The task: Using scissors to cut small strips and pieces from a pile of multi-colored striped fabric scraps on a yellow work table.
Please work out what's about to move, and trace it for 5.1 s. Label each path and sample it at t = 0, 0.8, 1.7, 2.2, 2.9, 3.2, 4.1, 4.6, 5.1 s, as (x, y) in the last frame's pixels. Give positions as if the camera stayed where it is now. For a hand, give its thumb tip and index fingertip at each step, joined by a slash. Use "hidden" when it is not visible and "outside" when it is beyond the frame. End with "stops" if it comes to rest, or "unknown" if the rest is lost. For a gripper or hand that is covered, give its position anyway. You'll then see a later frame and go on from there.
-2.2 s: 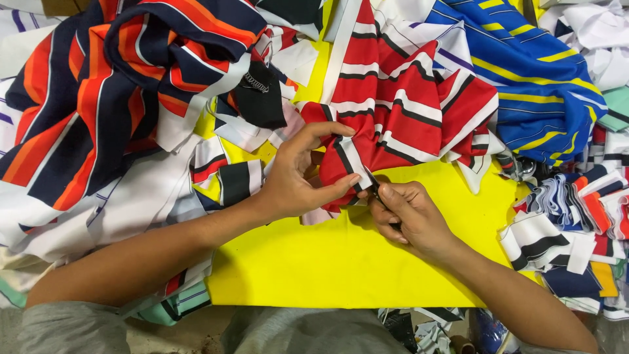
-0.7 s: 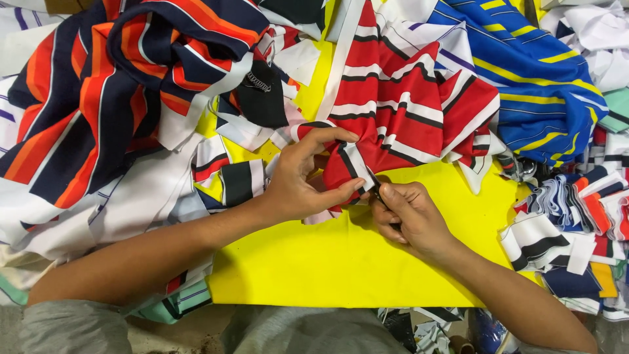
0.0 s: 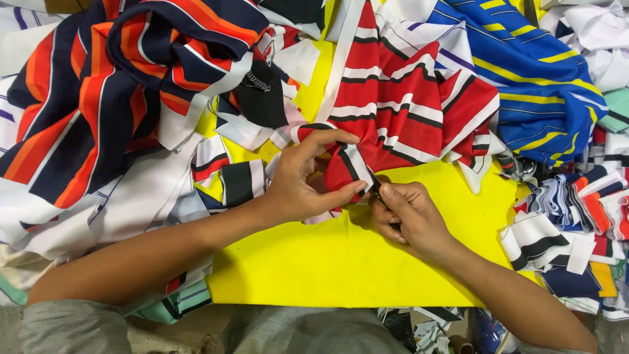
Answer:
left hand: (362, 187)/(357, 138) (360, 189)/(356, 146) (360, 193)/(356, 148) (363, 197)/(359, 150) (364, 199)/(361, 150) (364, 199)/(360, 150) (366, 203)/(363, 152) (365, 205)/(365, 153) (364, 209)/(368, 151)

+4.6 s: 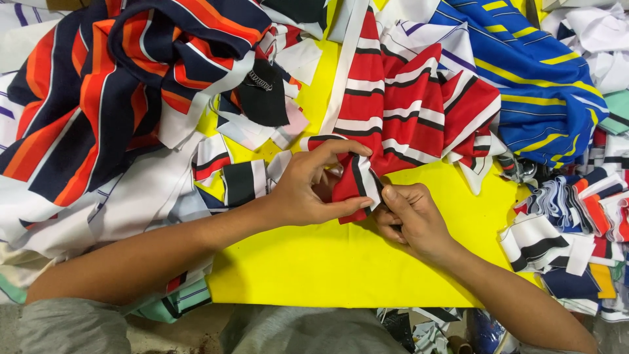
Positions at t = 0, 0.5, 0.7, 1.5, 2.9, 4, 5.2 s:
left hand: (367, 204)/(368, 152) (366, 209)/(370, 151) (367, 207)/(369, 148) (355, 174)/(347, 152) (356, 178)/(349, 151) (362, 185)/(356, 161) (361, 179)/(359, 157)
right hand: (382, 182)/(395, 224) (383, 186)/(395, 225) (384, 186)/(398, 223) (381, 193)/(369, 175) (377, 194)/(370, 176) (376, 193)/(366, 181) (377, 193)/(364, 185)

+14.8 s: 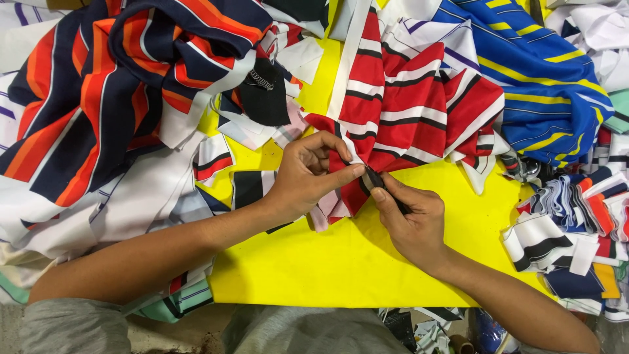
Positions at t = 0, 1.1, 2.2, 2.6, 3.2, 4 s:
small black thread scissors: (378, 183) (380, 184) (381, 185) (382, 184) (391, 184) (394, 192)
left hand: (357, 168)/(346, 156) (359, 172)/(348, 158) (365, 176)/(354, 163) (365, 176)/(354, 163) (349, 152)/(347, 130) (367, 172)/(360, 118)
right hand: (377, 194)/(371, 175) (378, 191)/(371, 176) (378, 192)/(371, 178) (379, 192)/(371, 177) (387, 186)/(370, 180) (371, 191)/(371, 191)

